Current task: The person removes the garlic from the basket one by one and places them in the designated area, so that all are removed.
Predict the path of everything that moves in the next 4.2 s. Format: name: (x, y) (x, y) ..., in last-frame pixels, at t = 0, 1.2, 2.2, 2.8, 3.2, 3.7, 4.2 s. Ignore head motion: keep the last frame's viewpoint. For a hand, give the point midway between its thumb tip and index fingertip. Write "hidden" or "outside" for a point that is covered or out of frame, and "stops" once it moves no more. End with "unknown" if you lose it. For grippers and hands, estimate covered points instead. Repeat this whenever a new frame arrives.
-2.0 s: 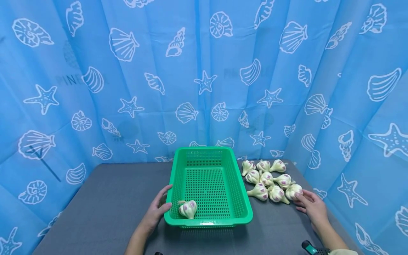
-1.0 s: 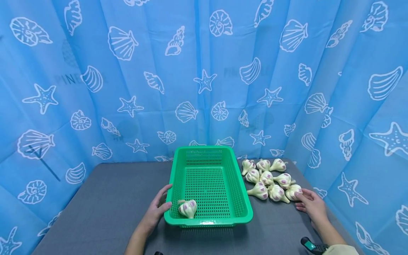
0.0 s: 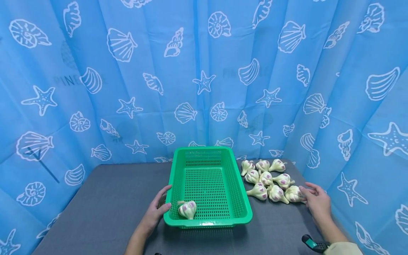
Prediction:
right hand: (308, 185) (281, 167) (254, 160) (240, 155) (230, 155) (218, 160) (210, 167)

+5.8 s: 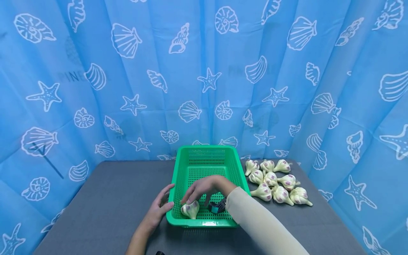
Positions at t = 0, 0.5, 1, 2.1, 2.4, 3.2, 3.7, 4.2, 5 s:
white garlic bulb with purple streaks: (191, 208) (191, 209) (196, 212) (204, 200) (208, 192) (216, 183) (227, 177) (243, 173) (258, 183)
right hand: (188, 204) (189, 209) (195, 213) (203, 198) (208, 192) (217, 181) (229, 174) (247, 169) (262, 181)

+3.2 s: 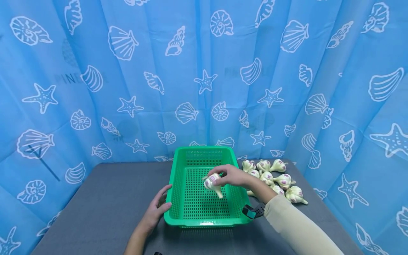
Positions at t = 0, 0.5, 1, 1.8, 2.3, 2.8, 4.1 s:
white garlic bulb with purple streaks: (213, 183) (224, 177) (239, 173) (254, 183) (258, 195) (260, 202) (261, 207)
right hand: (214, 181) (226, 173) (243, 168) (258, 180) (261, 190) (261, 198) (264, 205)

